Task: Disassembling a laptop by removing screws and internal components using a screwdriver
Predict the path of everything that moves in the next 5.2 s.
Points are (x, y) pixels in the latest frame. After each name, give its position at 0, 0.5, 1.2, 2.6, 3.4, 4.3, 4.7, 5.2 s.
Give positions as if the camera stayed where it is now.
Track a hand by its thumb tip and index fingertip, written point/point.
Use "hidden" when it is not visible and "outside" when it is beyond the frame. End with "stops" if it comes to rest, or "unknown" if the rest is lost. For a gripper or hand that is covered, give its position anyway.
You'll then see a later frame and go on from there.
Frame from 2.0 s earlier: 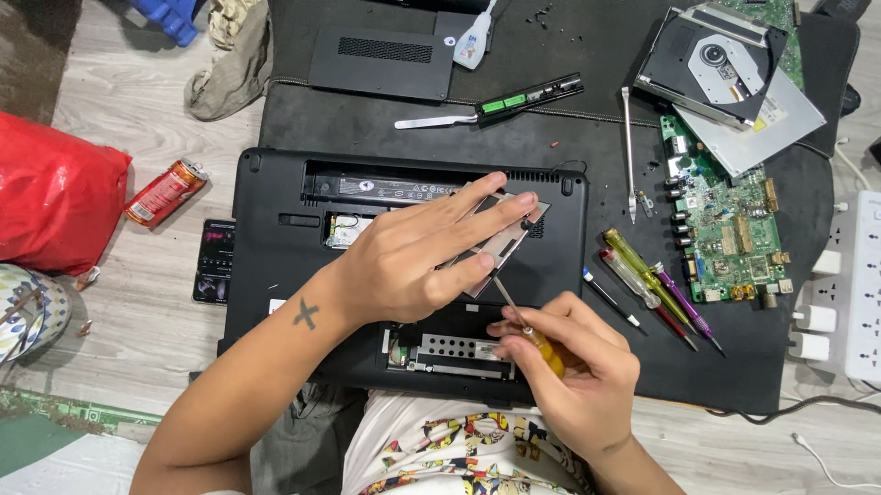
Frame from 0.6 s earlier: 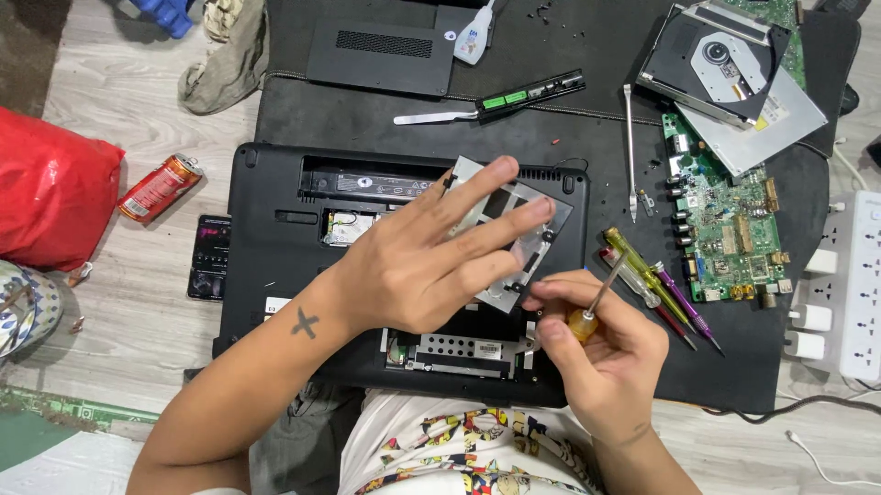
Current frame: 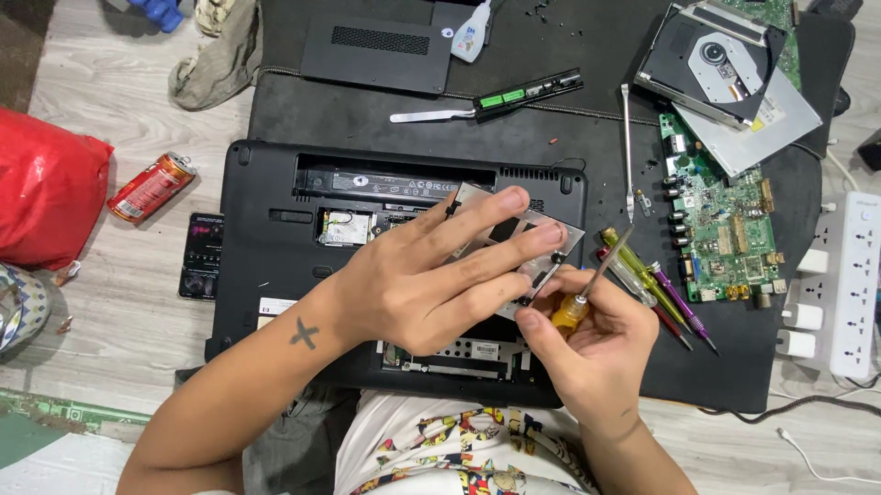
yellow-handled screwdriver: (577, 304) (590, 286) (645, 354) (597, 287) (565, 280) (629, 306) (567, 288) (630, 249)
small black vented laptop cover with silver underside and white sticker: (509, 247) (529, 241) (493, 202) (492, 206) (493, 205) (490, 202) (494, 207) (504, 228)
left hand: (516, 285)/(520, 272) (507, 303)/(531, 209) (479, 207)/(477, 189) (479, 210)/(477, 196) (478, 212)/(479, 196) (476, 212)/(475, 192) (478, 218)/(474, 195) (487, 241)/(474, 216)
right hand: (528, 319)/(547, 281) (546, 298)/(560, 272) (655, 360)/(626, 277) (604, 323)/(587, 294) (580, 305)/(595, 322) (623, 332)/(618, 326) (581, 319)/(593, 325) (573, 304)/(570, 287)

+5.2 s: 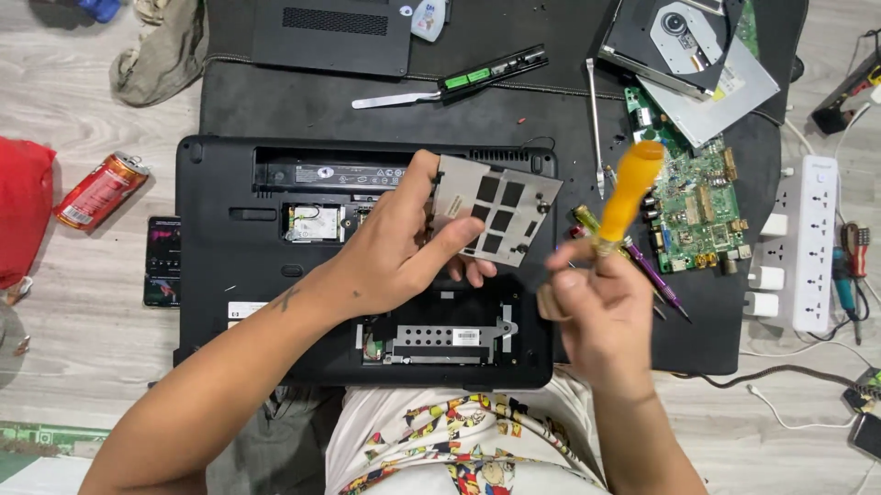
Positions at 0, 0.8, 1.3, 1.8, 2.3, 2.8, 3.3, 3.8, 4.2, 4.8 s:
yellow-handled screwdriver: (614, 224) (651, 293) (664, 314) (670, 395) (617, 397) (540, 323) (586, 196) (644, 188) (558, 198) (519, 192)
small black vented laptop cover with silver underside and white sticker: (491, 210) (486, 330) (495, 349) (492, 359) (484, 357) (461, 281) (395, 232) (393, 243) (396, 246) (394, 252)
left hand: (474, 225)/(459, 199) (482, 314)/(487, 308) (496, 337)/(498, 331) (499, 340)/(512, 324) (505, 322)/(523, 318) (442, 357)/(515, 236) (410, 279)/(426, 200) (408, 284)/(400, 217) (407, 289)/(405, 218) (400, 296)/(396, 208)
right hand: (560, 282)/(557, 265) (559, 312)/(566, 301) (554, 331)/(580, 315) (562, 329)/(572, 332) (548, 324)/(554, 335) (526, 270)/(533, 265) (571, 222)/(561, 196) (626, 215)/(606, 193) (557, 228)/(542, 201) (422, 292)/(414, 219)

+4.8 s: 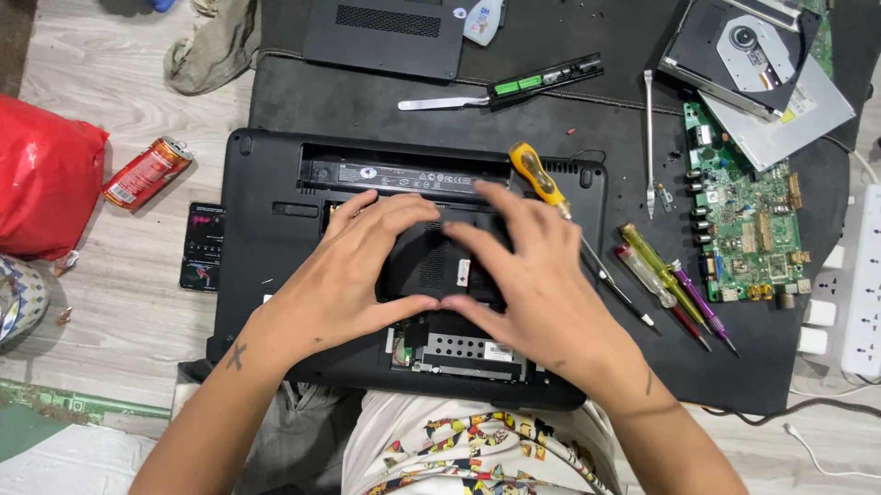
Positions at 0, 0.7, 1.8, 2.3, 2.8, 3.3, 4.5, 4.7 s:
yellow-handled screwdriver: (562, 206) (562, 206) (562, 206) (562, 206) (547, 198) (510, 181) (504, 200) (496, 202)
left hand: (430, 304)/(434, 215) (401, 306)/(387, 198) (418, 299)/(410, 202) (428, 296)/(439, 226) (448, 300)/(448, 218) (449, 299)/(447, 220) stops
right hand: (452, 301)/(450, 226) (455, 305)/(441, 240) (449, 300)/(439, 226) (452, 307)/(465, 192) (548, 213)/(545, 180) (499, 197)/(518, 163) (500, 221)/(527, 155) (495, 227)/(507, 163)

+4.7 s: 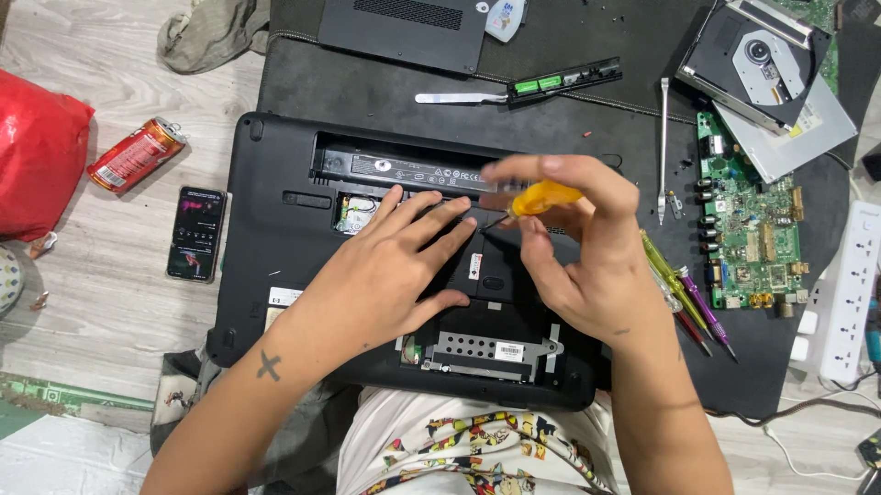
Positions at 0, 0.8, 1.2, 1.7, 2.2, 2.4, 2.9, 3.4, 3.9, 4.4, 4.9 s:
yellow-handled screwdriver: (529, 203) (522, 201) (511, 218) (503, 223) (498, 226) (496, 227) (491, 230) (491, 226) (491, 222) (487, 221) (484, 221)
left hand: (462, 300)/(465, 223) (462, 298)/(463, 219) (464, 297)/(467, 223) (457, 295)/(460, 229) (462, 295)/(466, 229) (466, 297)/(467, 221) (466, 293)/(469, 222) (467, 293)/(465, 220) (459, 294)/(462, 224) (464, 292)/(464, 224) (458, 282)/(462, 219)
right hand: (522, 228)/(552, 166) (478, 220)/(500, 157) (506, 240)/(477, 173) (491, 254)/(448, 222) (480, 244)/(454, 205) (502, 253)/(454, 203) (471, 236)/(462, 191) (488, 247)/(460, 209) (507, 270)/(426, 220) (457, 240)/(439, 200) (468, 274)/(417, 241)

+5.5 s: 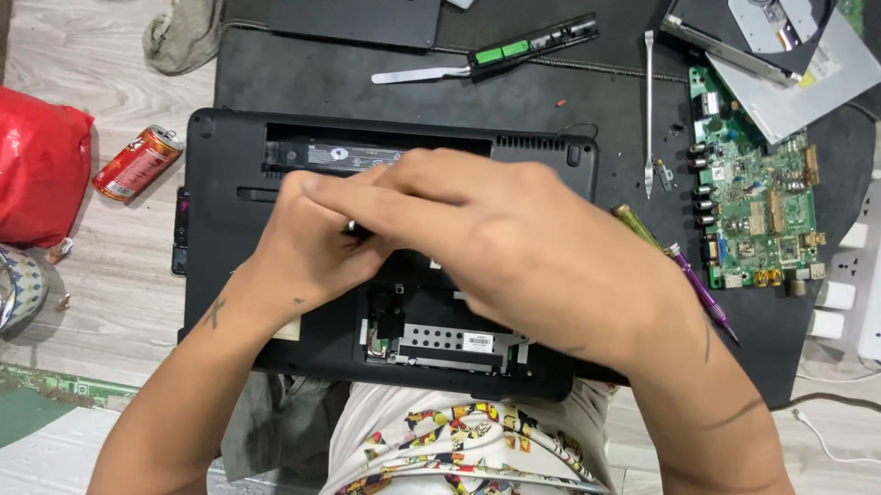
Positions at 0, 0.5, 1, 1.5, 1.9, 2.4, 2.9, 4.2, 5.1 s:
yellow-handled screwdriver: (384, 209) (376, 215) (386, 203) (394, 193) (402, 200) (412, 208) (391, 203) (427, 214) hidden
left hand: (390, 237)/(412, 186) (399, 251)/(389, 224) (420, 224)/(383, 188) (380, 222)/(405, 192) (395, 225)/(390, 217) (414, 236)/(416, 192) (396, 240)/(408, 213) (404, 245)/(405, 234) (402, 244)/(415, 235)
right hand: (445, 262)/(332, 192) (388, 222)/(376, 202) (365, 266)/(351, 187) (425, 222)/(360, 160) (421, 221)/(357, 187) (398, 245)/(351, 218) (416, 262)/(322, 214) (392, 252)/(355, 213) (396, 264)/(319, 208)

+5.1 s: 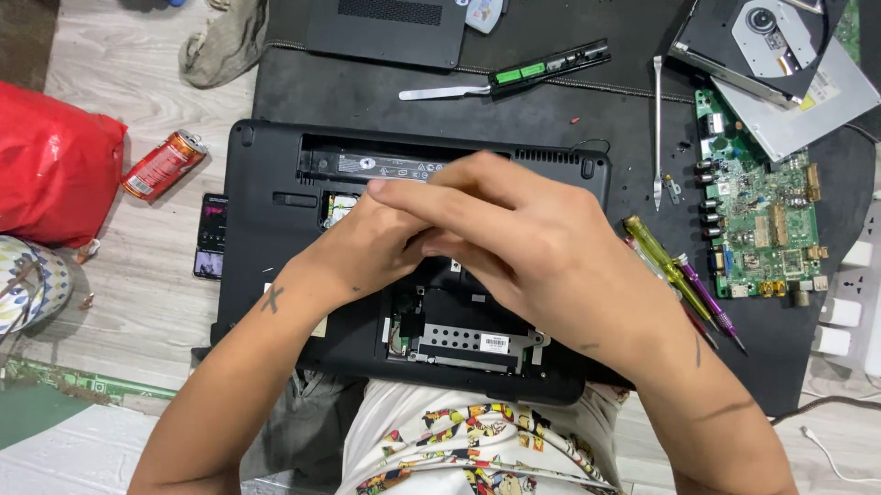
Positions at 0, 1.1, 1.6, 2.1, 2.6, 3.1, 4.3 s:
yellow-handled screwdriver: hidden (458, 257) (454, 262) (449, 266) (449, 280) (454, 269) (474, 258)
left hand: (427, 242)/(440, 233) (443, 277)/(448, 240) (436, 297)/(456, 225) (451, 279)/(446, 223) (438, 276)/(455, 211) (452, 274)/(452, 224) (504, 340)/(442, 255)
right hand: (436, 247)/(379, 193) (437, 274)/(418, 226) (425, 300)/(410, 275) (437, 284)/(413, 242) (435, 295)/(415, 253) (467, 289)/(414, 232) (446, 274)/(439, 225)

